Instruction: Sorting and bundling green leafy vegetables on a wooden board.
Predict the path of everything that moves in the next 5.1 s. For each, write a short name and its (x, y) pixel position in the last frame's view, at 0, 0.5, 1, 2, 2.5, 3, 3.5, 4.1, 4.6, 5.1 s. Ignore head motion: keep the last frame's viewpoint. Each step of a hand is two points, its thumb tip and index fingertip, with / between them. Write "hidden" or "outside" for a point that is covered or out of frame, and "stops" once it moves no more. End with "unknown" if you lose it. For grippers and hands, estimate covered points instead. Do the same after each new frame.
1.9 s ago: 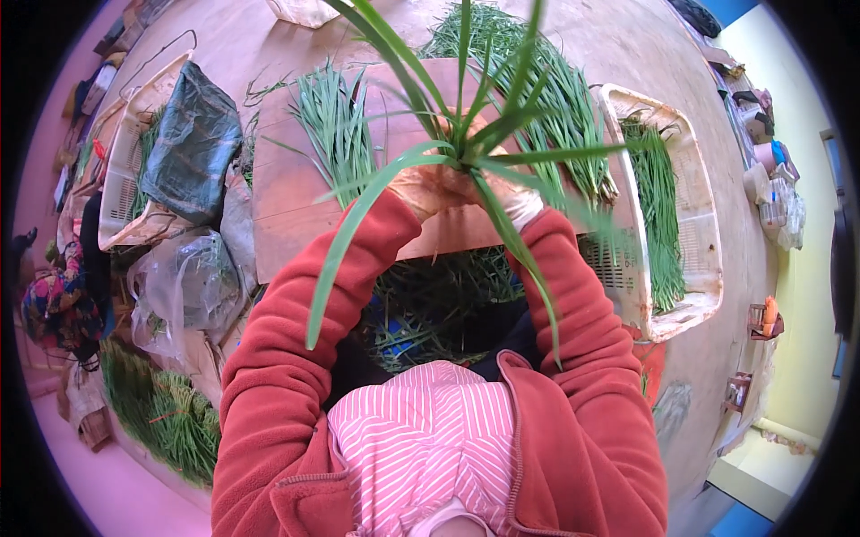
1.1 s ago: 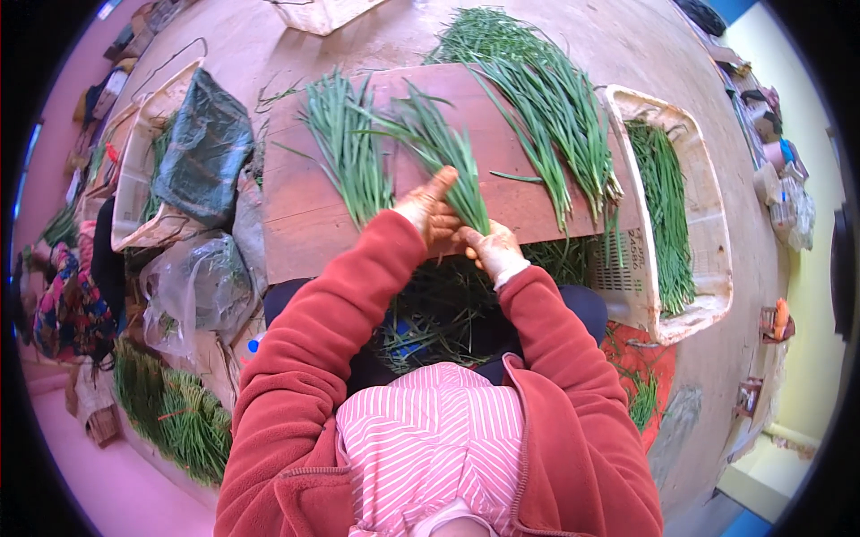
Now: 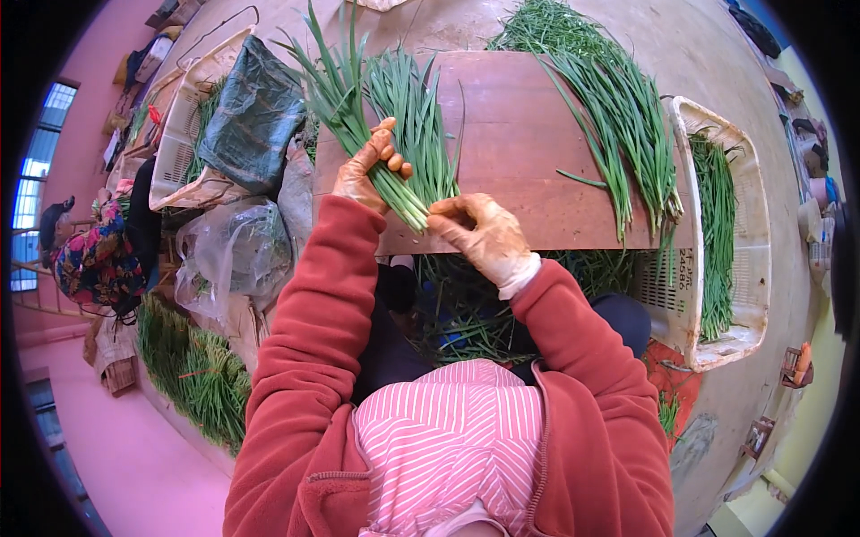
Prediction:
thick bunch of garlic chives: (360, 141) (383, 152) (354, 134) (412, 124) hidden hidden hidden hidden hidden hidden
single garlic chive stalk: hidden hidden hidden hidden hidden hidden hidden (466, 107) (561, 124) (592, 209)
left hand: (379, 132)/(390, 122) (404, 139)/(418, 125) (385, 144)/(384, 142) (454, 152)/(370, 136) (462, 177)/(384, 133) (457, 179)/(385, 132) (457, 182)/(387, 134) (446, 176)/(396, 135) (468, 168)/(405, 109) (544, 215)/(545, 204)
right hand: (438, 225)/(446, 219) (464, 208)/(454, 216) (502, 210)/(509, 208) (468, 172)/(469, 161) (456, 92)/(454, 83) (455, 99)/(453, 96) (460, 119)/(448, 107) (481, 74)/(480, 73) (609, 119)/(604, 117) (651, 218)/(651, 206)

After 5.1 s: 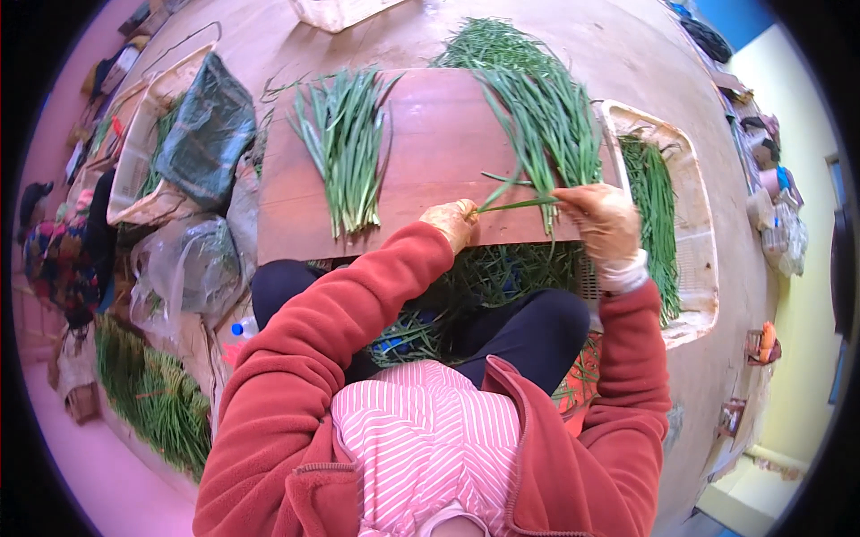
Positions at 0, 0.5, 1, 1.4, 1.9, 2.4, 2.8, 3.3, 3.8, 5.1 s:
single garlic chive stalk: (513, 204) (479, 207) (305, 136) hidden hidden hidden hidden hidden hidden hidden
small bunch of garlic chives: hidden hidden hidden hidden hidden hidden (486, 190) (423, 161) (412, 167) (430, 165)
left hand: (470, 217)/(471, 207) (478, 250)/(491, 274) (338, 148)/(339, 157) (357, 172)/(335, 166) (434, 190)/(435, 186) (440, 213)/(445, 215) (455, 214)/(462, 222) (438, 177)/(440, 184) (433, 183)/(444, 191) (445, 186)/(467, 192)
right hand: (567, 203)/(567, 192) (463, 284)/(464, 292) (452, 265)/(459, 279) (510, 248)/(511, 248) (528, 229)/(541, 234) (567, 222)/(575, 230) (484, 247)/(496, 252) (455, 295)/(459, 293) (525, 215)/(538, 222) (459, 237)/(459, 237)

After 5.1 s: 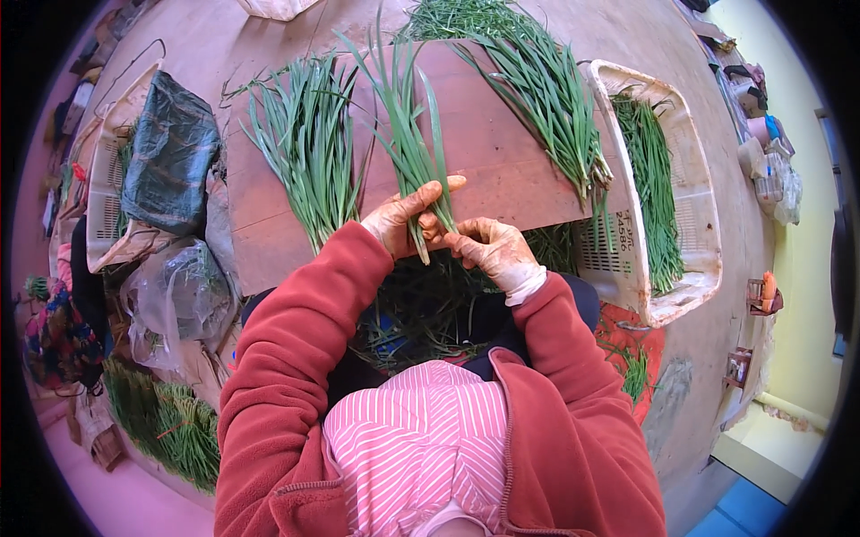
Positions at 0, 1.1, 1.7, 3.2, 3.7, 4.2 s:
right hand: (453, 237)/(452, 233) (520, 211)/(515, 199) (456, 237)/(461, 240) (465, 235)/(468, 251) (463, 231)/(475, 228) (479, 215)/(474, 223)

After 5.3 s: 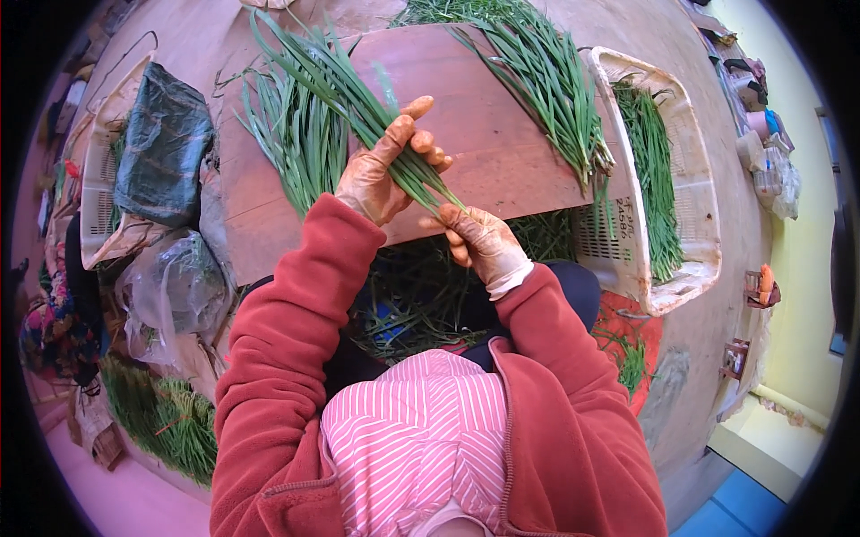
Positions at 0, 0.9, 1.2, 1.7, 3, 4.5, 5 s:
small bunch of garlic chives: (374, 124) (233, 151) (263, 146) hidden hidden hidden hidden
small bunch of garlic chives: hidden hidden hidden hidden hidden (527, 126) (484, 117)
pile of untrimmed garlic chives: (551, 97) (551, 97) (551, 97) (551, 97) (554, 86) (568, 102) (568, 102)
left hand: (402, 119)/(427, 105) (273, 144)/(263, 142) (288, 165)/(271, 167) (289, 166)/(268, 168) (334, 123)/(313, 113) (522, 156)/(520, 171) (499, 137)/(507, 147)
right hand: (452, 210)/(434, 224) (429, 239)/(440, 243) (436, 215)/(449, 220) (342, 246)/(344, 174) (549, 132)/(564, 139) (514, 204)/(522, 216) (544, 163)/(557, 157)

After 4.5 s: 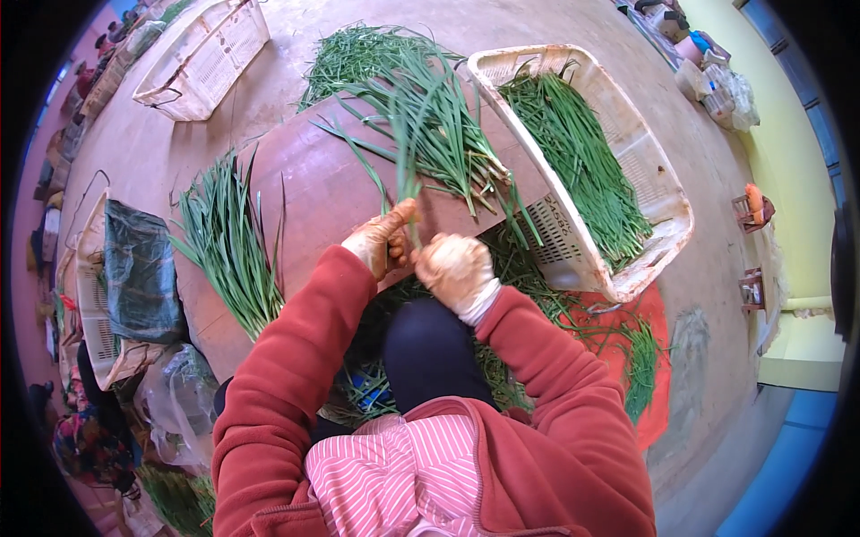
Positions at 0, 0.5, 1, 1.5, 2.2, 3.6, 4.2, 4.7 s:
small bunch of garlic chives: (406, 175) (358, 186) (374, 196) (353, 207) (318, 215) (350, 207) (338, 207) (340, 205)
left hand: (407, 206)/(418, 218) (377, 199)/(393, 204) (393, 208)/(390, 223) (366, 224)/(379, 228) (343, 227)/(354, 231) (375, 224)/(389, 224) (371, 230)/(383, 235) (374, 226)/(391, 232)
right hand: (419, 254)/(435, 261) (443, 200)/(456, 187) (411, 243)/(417, 234) (428, 252)/(424, 255) (489, 302)/(508, 300) (397, 250)/(394, 254) (385, 273)/(400, 272) (438, 240)/(447, 236)

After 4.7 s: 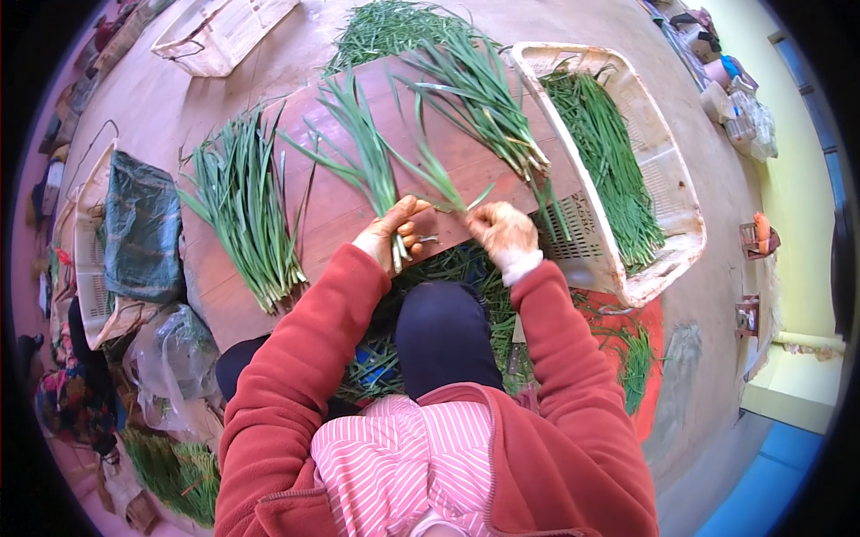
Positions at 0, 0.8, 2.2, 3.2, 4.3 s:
small bunch of garlic chives: (374, 172) (380, 168) (358, 168) (373, 88) (197, 222)
left hand: (407, 198)/(423, 206) (418, 195)/(427, 201) (397, 199)/(422, 206) (407, 183)/(405, 182) (223, 241)/(213, 237)
right hand: (469, 221)/(477, 218) (432, 233)/(438, 210) (387, 252)/(418, 246) (408, 222)/(416, 207) (351, 255)/(356, 240)

